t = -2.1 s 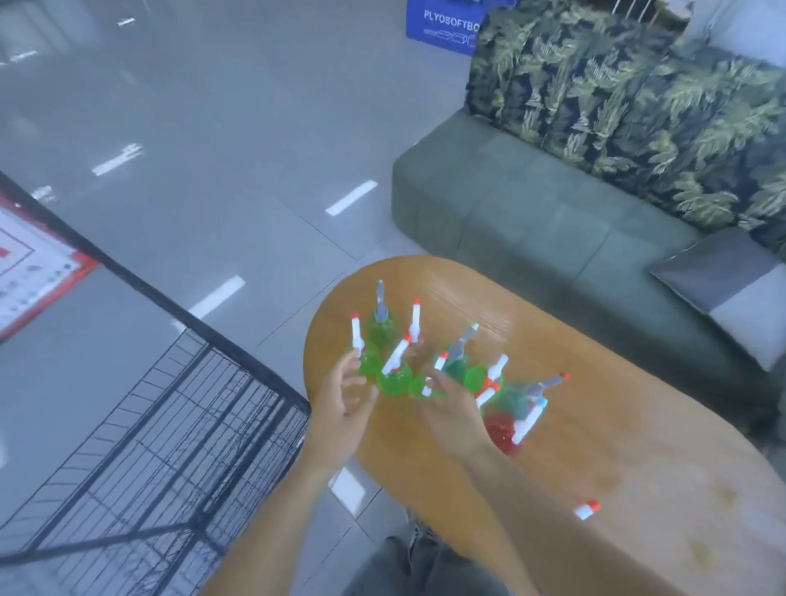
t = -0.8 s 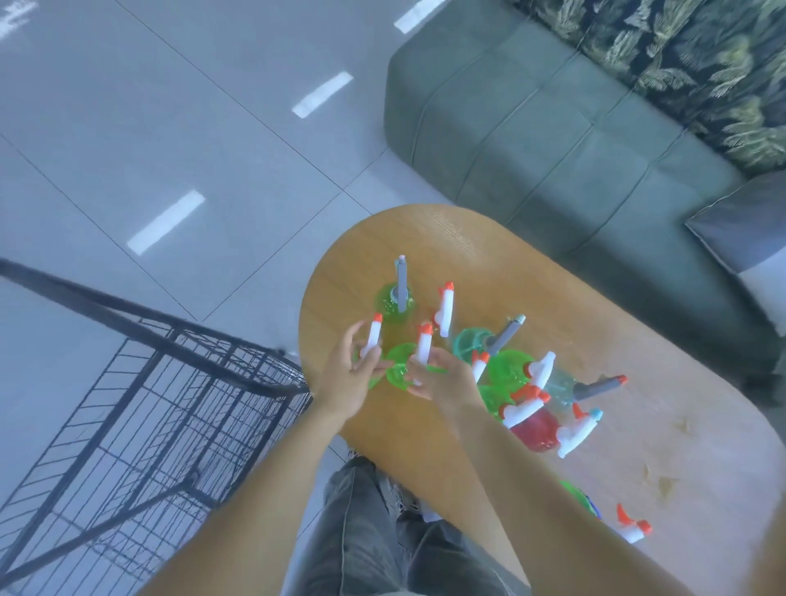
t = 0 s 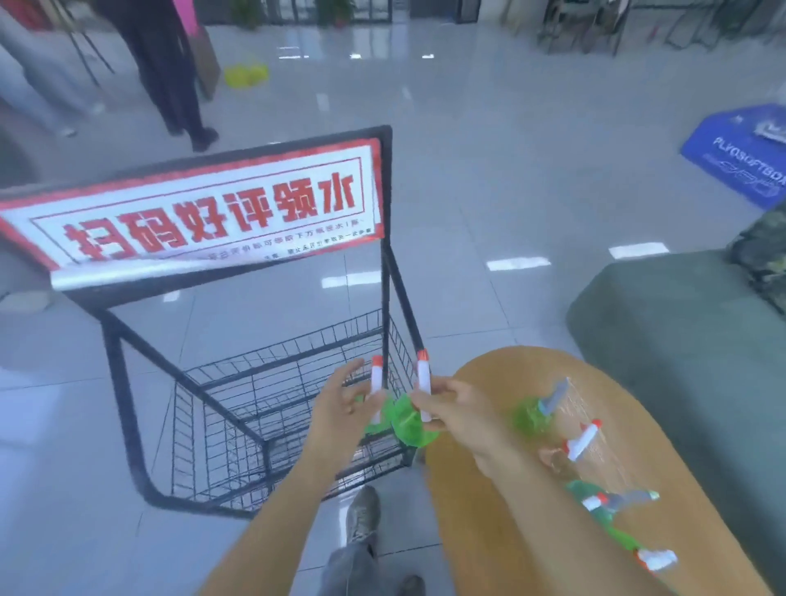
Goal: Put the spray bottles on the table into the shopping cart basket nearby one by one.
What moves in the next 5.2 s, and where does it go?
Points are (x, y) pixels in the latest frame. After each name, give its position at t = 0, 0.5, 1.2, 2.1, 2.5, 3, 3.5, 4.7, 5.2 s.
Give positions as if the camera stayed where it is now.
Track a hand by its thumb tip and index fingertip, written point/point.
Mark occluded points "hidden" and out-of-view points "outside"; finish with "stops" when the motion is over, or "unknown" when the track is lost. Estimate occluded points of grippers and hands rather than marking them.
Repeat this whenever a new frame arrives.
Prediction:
green spray bottle with white and orange nozzle: (372, 403) (320, 355) (337, 341) (332, 342) stops
green spray bottle with white and orange nozzle: (413, 413) (354, 348) (366, 336) stops
green spray bottle with gray nozzle: (538, 412) (538, 412) (538, 412) (538, 412) (538, 412) (538, 412) (538, 412) (527, 410) (459, 406)
clear pinkish spray bottle: (565, 451) (565, 451) (565, 451) (565, 451) (565, 451) (565, 451) (565, 451) (563, 444) (505, 414)
left hand: (383, 392)/(367, 363) (321, 351)/(308, 332) (334, 330)/(325, 315) (334, 339)/(319, 314) (323, 347)/(307, 325) (432, 381)/(427, 345) (539, 395)/(530, 369) (547, 400)/(542, 377) (475, 391)/(468, 359)
right hand: (407, 392)/(414, 384) (353, 336)/(355, 335) (360, 321)/(365, 322) (357, 324)/(374, 311) (349, 341)/(365, 319) (448, 377)/(463, 359) (578, 431)/(586, 428) (574, 431)/(572, 437) (518, 398)/(517, 404)

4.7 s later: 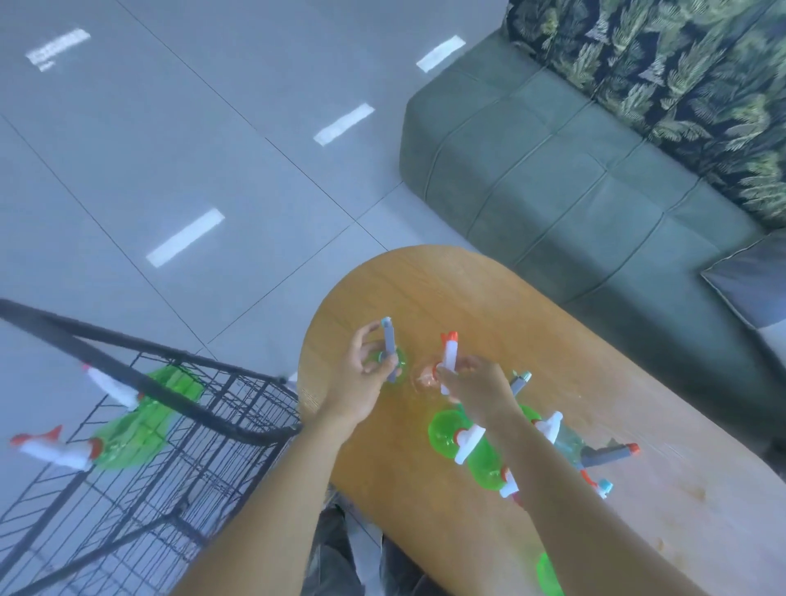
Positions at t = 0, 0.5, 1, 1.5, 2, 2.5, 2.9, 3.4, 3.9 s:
green spray bottle with gray nozzle: (388, 358) (298, 441) (118, 540) (34, 545) (35, 536) (35, 539) (28, 547) stops
clear pinkish spray bottle: (437, 372) (348, 432) (145, 529) (29, 532) (54, 497) (77, 487) (68, 491) (75, 490) (75, 490)
left hand: (397, 352)/(381, 322) (292, 444)/(262, 399) (59, 564)/(15, 525) outside outside outside outside (58, 578)/(26, 556) (372, 477)/(360, 431)
right hand: (438, 367)/(440, 372) (341, 436)/(348, 436) (68, 563)/(95, 537) outside outside outside/(4, 501) outside/(4, 486) (77, 544)/(96, 482) (405, 484)/(413, 439)

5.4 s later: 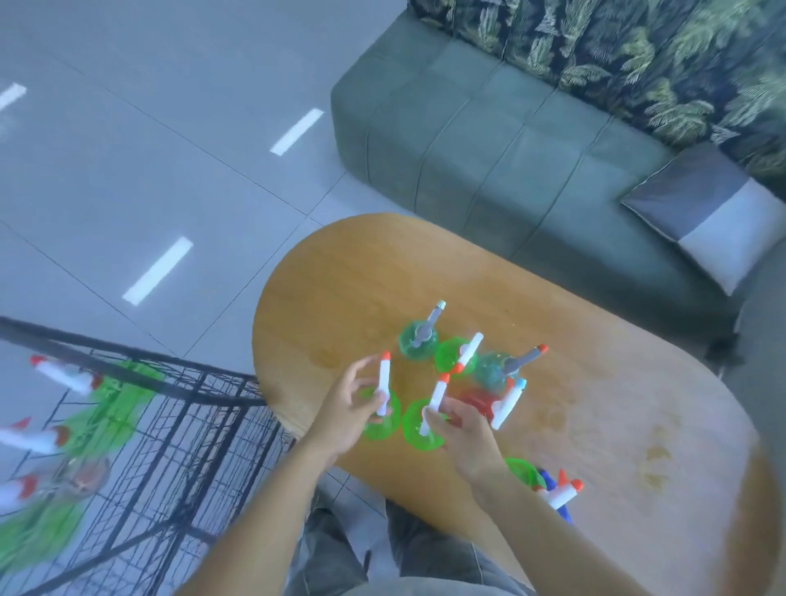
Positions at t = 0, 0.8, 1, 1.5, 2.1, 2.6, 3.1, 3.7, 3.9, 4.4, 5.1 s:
green spray bottle with white and orange nozzle: (381, 410) (117, 500) (90, 483) (114, 450) (114, 446) (108, 448) (103, 452) (111, 446) (110, 447) (116, 452) (116, 452)
green spray bottle with white and orange nozzle: (425, 420) (169, 454) (134, 436) (155, 407) (163, 401) (161, 403) (155, 402) (149, 405) stops
left hand: (386, 391)/(380, 358) (73, 507)/(32, 482) (52, 503)/(10, 485) (93, 463)/(65, 455) (98, 463)/(63, 456) (95, 461)/(37, 461) (87, 461)/(31, 464) (92, 466)/(41, 464) (91, 467)/(38, 465) (89, 484)/(46, 475) (371, 382)/(350, 355)
right hand: (429, 407)/(425, 418) (97, 480)/(123, 464) (72, 462)/(81, 454) (98, 417)/(110, 410) (112, 405)/(124, 398) (112, 401)/(123, 394) (106, 406)/(116, 383) (102, 407)/(117, 390) (101, 415)/(119, 388) (94, 467)/(111, 428) (394, 385)/(401, 362)

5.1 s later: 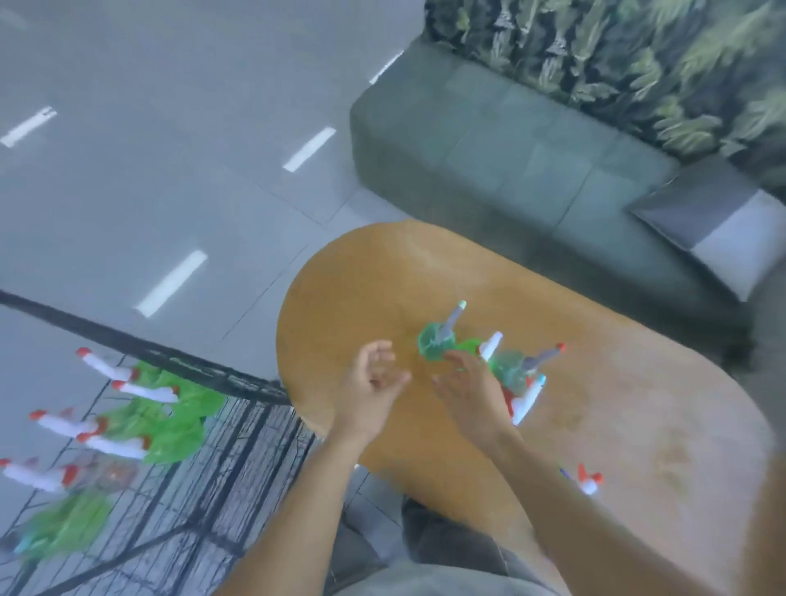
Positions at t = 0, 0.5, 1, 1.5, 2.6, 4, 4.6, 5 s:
teal spray bottle with gray nozzle: (438, 337) (447, 333) (448, 337) (432, 345) (173, 474) (100, 534) (102, 533) (114, 528)
green spray bottle with white and orange nozzle: (474, 351) (480, 354) (477, 364) (471, 358) (221, 444) (134, 486) (136, 483) (141, 478)
left hand: (411, 372)/(392, 345) (454, 326)/(442, 307) (462, 326)/(456, 309) (442, 340)/(436, 316) (138, 487)/(91, 462) (76, 561)/(35, 557) (78, 558)/(34, 551) outside
right hand: (432, 377)/(439, 356) (518, 357)/(495, 335) (493, 355)/(497, 357) (484, 347)/(486, 339) (166, 481)/(191, 449) (81, 519)/(90, 498) (85, 516)/(96, 479) (34, 516)/(41, 469)

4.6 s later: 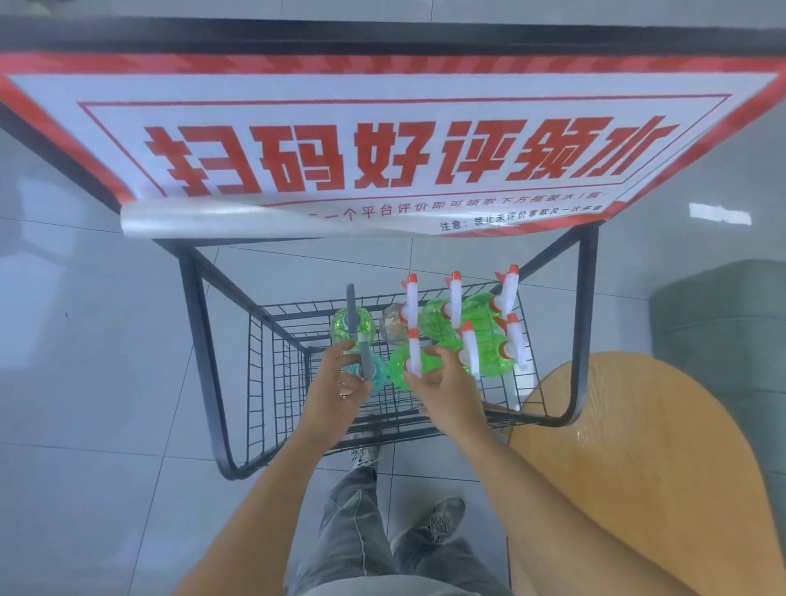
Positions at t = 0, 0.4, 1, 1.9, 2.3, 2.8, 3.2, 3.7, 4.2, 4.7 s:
pale blue spray bottle with gray, orange-tipped nozzle: outside outside outside outside outside outside (665, 550) (523, 461) (364, 425) (308, 344)
red spray bottle with white and blue nozzle: outside outside outside outside outside outside outside (589, 495) (412, 434) (339, 401)
left hand: (369, 383)/(356, 345) (396, 350)/(379, 315) (693, 493)/(702, 447) outside outside outside outside/(785, 581) (582, 490)/(593, 446) (370, 441)/(370, 401) (295, 333)/(283, 321)
right hand: (405, 371)/(424, 351) (438, 369)/(457, 338) (691, 513)/(707, 485) outside outside outside outside (637, 531)/(643, 527) (418, 472)/(428, 462) (323, 432)/(338, 411)

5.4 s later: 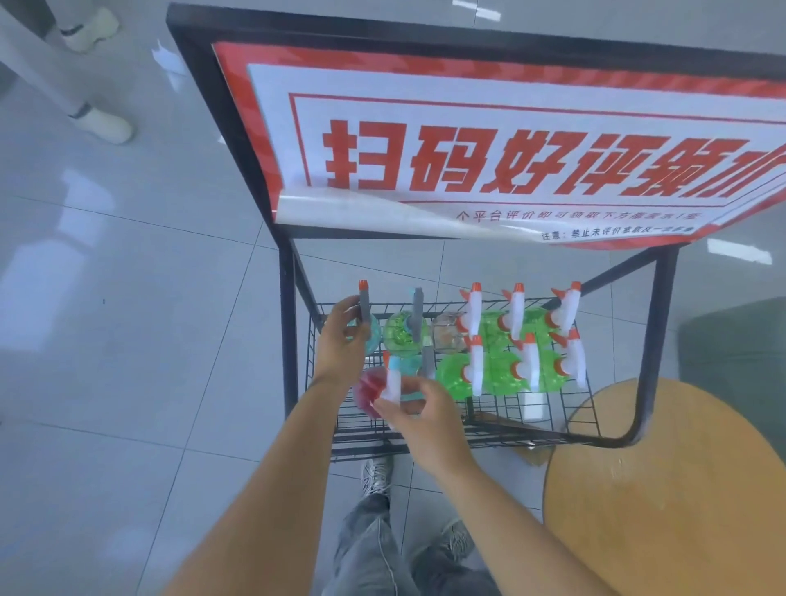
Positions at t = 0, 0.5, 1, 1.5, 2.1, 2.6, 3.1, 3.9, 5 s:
pale blue spray bottle with gray, orange-tipped nozzle: (366, 327) (363, 330) (359, 330) (350, 326) stops
red spray bottle with white and blue nozzle: (378, 390) (365, 378) (363, 382) (358, 370) stops
green spray bottle with white and orange nozzle: outside outside outside outside outside outside outside outside (442, 417)
left hand: (364, 325)/(361, 300) (336, 306)/(345, 292) (337, 306)/(343, 290) (469, 319)/(472, 297) outside outside outside outside (381, 421)/(386, 407)
right hand: (372, 404)/(381, 394) (350, 379)/(359, 375) (350, 383)/(366, 374) (483, 401)/(508, 369) outside outside outside outside (438, 426)/(444, 431)

